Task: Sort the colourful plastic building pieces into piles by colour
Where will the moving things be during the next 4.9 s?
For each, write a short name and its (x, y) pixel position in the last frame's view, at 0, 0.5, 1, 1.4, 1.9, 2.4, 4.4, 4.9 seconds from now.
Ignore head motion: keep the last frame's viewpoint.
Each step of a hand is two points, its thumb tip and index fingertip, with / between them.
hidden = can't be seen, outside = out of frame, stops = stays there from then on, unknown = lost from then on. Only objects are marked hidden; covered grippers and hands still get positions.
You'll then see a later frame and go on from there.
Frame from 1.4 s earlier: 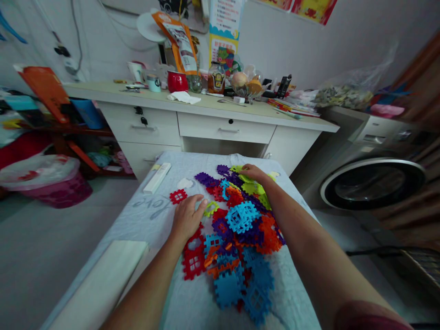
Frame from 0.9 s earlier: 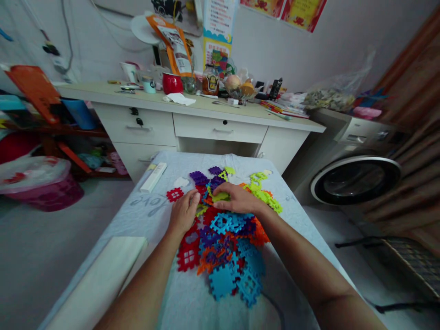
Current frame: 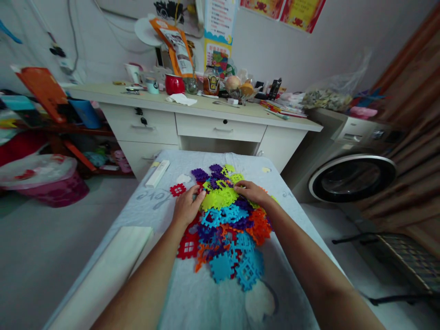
pile of colourful plastic building pieces: (227, 220) (225, 222) (229, 221) (226, 213) (228, 214) (225, 219) (225, 230) (229, 227)
left hand: (203, 192)/(200, 187) (201, 191)/(201, 189) (215, 255)/(211, 202) (224, 230)/(213, 191) (228, 190)/(215, 168) (213, 189)/(200, 171) (228, 199)/(233, 192) (203, 281)/(208, 219)
right hand: (234, 188)/(234, 188) (239, 208)/(240, 187) (248, 253)/(251, 203) (237, 224)/(239, 197) (243, 183)/(249, 176) (250, 188)/(261, 181) (247, 189)/(252, 179) (251, 194)/(255, 180)

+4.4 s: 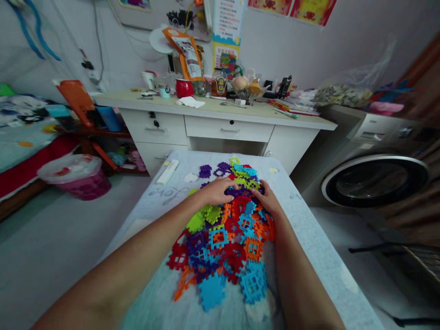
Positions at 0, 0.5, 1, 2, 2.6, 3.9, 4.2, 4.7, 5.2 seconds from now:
pile of colourful plastic building pieces: (228, 229) (231, 226) (231, 224) (230, 214) (229, 213) (231, 203) (231, 203) (228, 213) (228, 202)
left hand: (232, 199)/(237, 192) (204, 276)/(211, 217) (210, 263)/(214, 214) (224, 229)/(228, 203) (221, 199)/(210, 173) (237, 192)/(233, 180) (228, 185)/(220, 169) (202, 311)/(213, 234) (223, 237)/(227, 218)
right hand: (252, 190)/(258, 180) (255, 195)/(259, 181) (245, 250)/(250, 204) (237, 223)/(235, 199) (248, 203)/(259, 182) (239, 188)/(240, 182) (250, 181)/(257, 172) (249, 308)/(245, 234) (240, 244)/(239, 223)

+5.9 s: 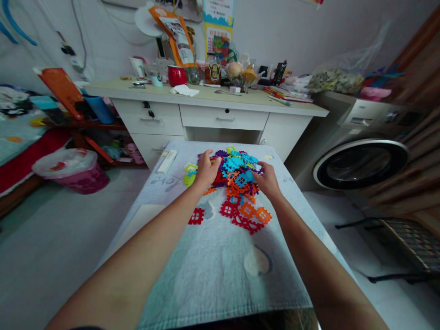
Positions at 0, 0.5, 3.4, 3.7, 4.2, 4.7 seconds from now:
pile of colourful plastic building pieces: (234, 182) (230, 184) (226, 195) (228, 199) (226, 197) (223, 203)
left hand: (219, 160)/(214, 152) (218, 224)/(205, 194) (205, 170)/(203, 166) (205, 169)/(203, 165) (195, 166)/(196, 163) (193, 166)/(193, 163)

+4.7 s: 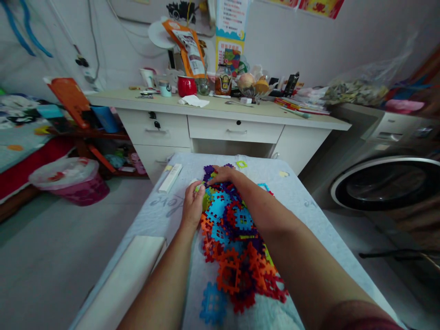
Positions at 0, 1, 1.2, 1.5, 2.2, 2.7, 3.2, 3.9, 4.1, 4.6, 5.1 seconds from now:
pile of colourful plastic building pieces: (235, 234) (244, 237) (243, 236) (242, 240) (234, 243) (242, 246) (244, 245) (242, 249) stops
left hand: (202, 187)/(201, 182) (206, 188)/(205, 183) (206, 188)/(204, 183) (206, 188)/(205, 184) (202, 187)/(201, 182) (203, 187)/(203, 183) (216, 195)/(213, 188) (211, 190)/(215, 189) (212, 191)/(214, 189) (223, 212)/(219, 198) outside/(216, 252)
right hand: (209, 184)/(212, 167) (244, 170)/(244, 168) (235, 170)/(238, 159) (231, 184)/(229, 183) (206, 184)/(209, 168) (225, 197)/(221, 195) (268, 195)/(272, 189) (263, 202)/(256, 192) (273, 212)/(268, 193) (282, 279)/(276, 222) (271, 210)/(268, 196)

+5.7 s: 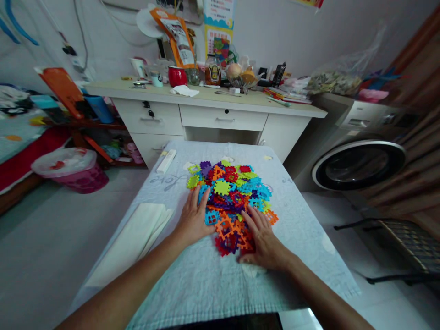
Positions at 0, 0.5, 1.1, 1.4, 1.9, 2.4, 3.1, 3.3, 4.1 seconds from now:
left hand: (215, 225)/(209, 190) (220, 198)/(218, 175) (200, 180)/(196, 174) (203, 178)/(199, 172) (196, 174)/(199, 170) (201, 178)/(200, 172) stops
right hand: (240, 263)/(242, 212) (239, 211)/(240, 190) (241, 185)/(236, 172) (240, 176)/(238, 170) (236, 175)/(228, 170) (239, 179)/(239, 182) (217, 189)/(211, 182) (232, 181)/(227, 176) (242, 176)/(239, 170)

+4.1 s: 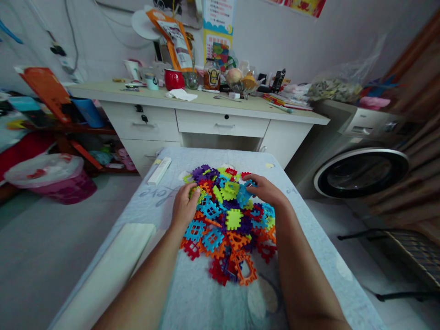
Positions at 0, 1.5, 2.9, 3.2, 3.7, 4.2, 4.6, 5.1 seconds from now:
pile of colourful plastic building pieces: (228, 218) (223, 220) (220, 223) (223, 222) (223, 224) (226, 224) (233, 220) (230, 221)
left hand: (198, 189)/(197, 185) (194, 188)/(196, 184) (199, 191)/(194, 183) (199, 191)/(193, 182) (199, 191)/(190, 180) (199, 193)/(187, 180) (199, 193)/(190, 181) (199, 193)/(191, 181)
right hand: (246, 190)/(241, 182) (224, 194)/(220, 188) (195, 178)/(197, 168) (204, 184)/(203, 182) (193, 178)/(190, 171) (210, 179)/(206, 172) (239, 172)/(236, 174) (227, 175)/(228, 175)

